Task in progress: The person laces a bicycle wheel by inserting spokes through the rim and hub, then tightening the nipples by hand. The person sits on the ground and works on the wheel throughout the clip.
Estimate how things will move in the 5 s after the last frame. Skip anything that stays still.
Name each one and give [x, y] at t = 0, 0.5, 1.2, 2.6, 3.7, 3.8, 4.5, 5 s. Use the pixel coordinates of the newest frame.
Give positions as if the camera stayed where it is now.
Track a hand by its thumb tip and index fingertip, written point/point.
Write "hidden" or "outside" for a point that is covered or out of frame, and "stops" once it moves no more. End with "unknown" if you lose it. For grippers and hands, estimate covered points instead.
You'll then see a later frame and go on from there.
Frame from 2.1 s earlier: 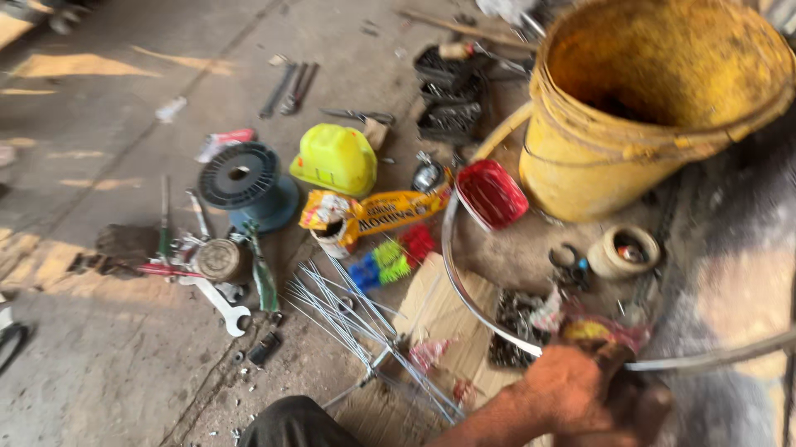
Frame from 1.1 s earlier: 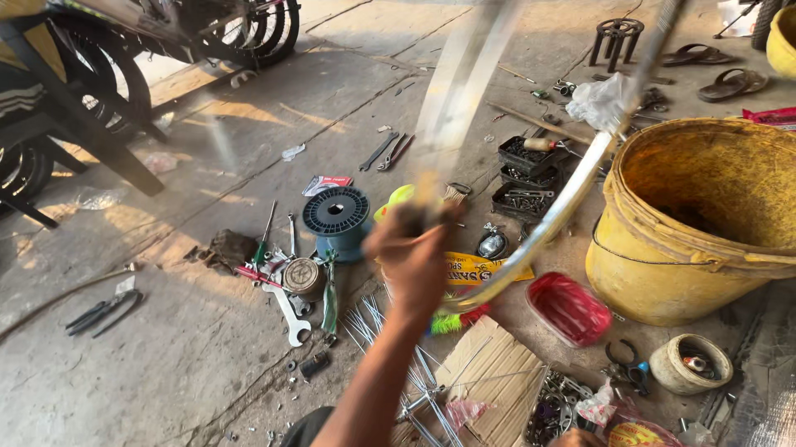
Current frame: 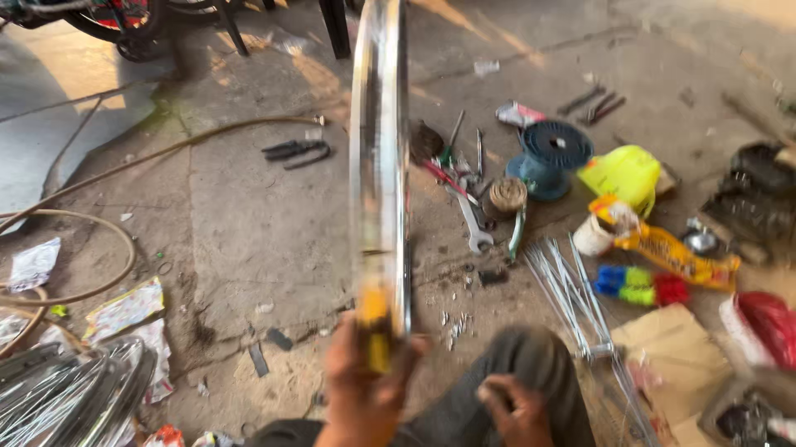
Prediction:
chrome bicycle rim: [383, 199] [398, 171] [346, 160] [308, 183] [257, 212] [292, 231] [307, 261] [308, 264]
left hand: [414, 340]/[391, 332] [453, 223]/[426, 229] [275, 277]/[267, 294] [253, 298]/[241, 312] [236, 312]/[234, 317] [241, 326]/[242, 329] [323, 349]/[314, 336] [388, 357]/[391, 349]
right hand: [479, 389]/[483, 379] [417, 337]/[409, 319] [418, 289]/[418, 278] [438, 265]/[440, 262] [430, 272]/[432, 275] [434, 270]/[434, 287] [412, 317]/[417, 318] [468, 299]/[460, 293]

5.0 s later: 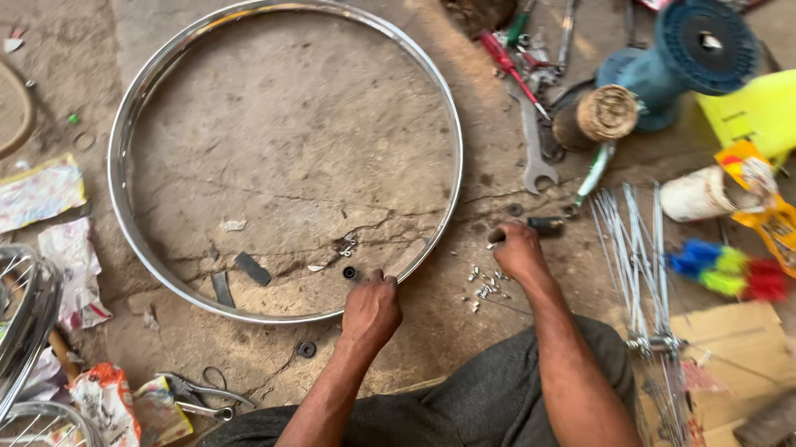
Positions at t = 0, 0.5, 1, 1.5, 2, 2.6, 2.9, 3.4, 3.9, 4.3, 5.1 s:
chrome bicycle rim: [286, 161] [321, 204] [337, 225] stops
wheel hub with spokes: [655, 344] [655, 344] [655, 344] [658, 328] [660, 335] [684, 343] outside outside outside hidden outside
left hand: [385, 297]/[389, 287] [434, 317]/[439, 306] [500, 328]/[500, 321] [583, 386]/[581, 378] [641, 413]/[642, 407] [641, 405]/[640, 398] [636, 337]/[633, 330] outside outside unknown
right hand: [495, 238]/[486, 228] [518, 229]/[525, 213] [627, 301]/[676, 281] [598, 292]/[665, 265] [608, 314]/[651, 266] [680, 287]/[692, 273] [790, 307]/outside outside unknown

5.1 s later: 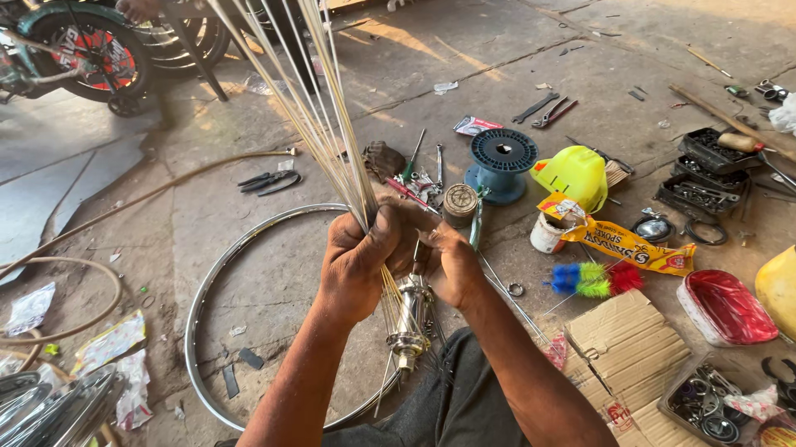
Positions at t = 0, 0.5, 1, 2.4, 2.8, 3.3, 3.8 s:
wheel hub with spokes: [410, 317] [395, 324] [375, 288] [314, 312] [298, 307] [404, 389] [425, 410]
left hand: [384, 215]/[426, 224] [381, 227]/[413, 236] [332, 182]/[356, 179] [228, 193]/[259, 208] [182, 196]/[218, 212] [294, 349]/[309, 345] [281, 376]/[295, 375]
right hand: [425, 226]/[410, 211] [411, 239]/[385, 228] [432, 349]/[426, 338] [358, 353]/[315, 323] [328, 421]/[328, 399] [491, 427]/[491, 404] [518, 446]/[512, 416]

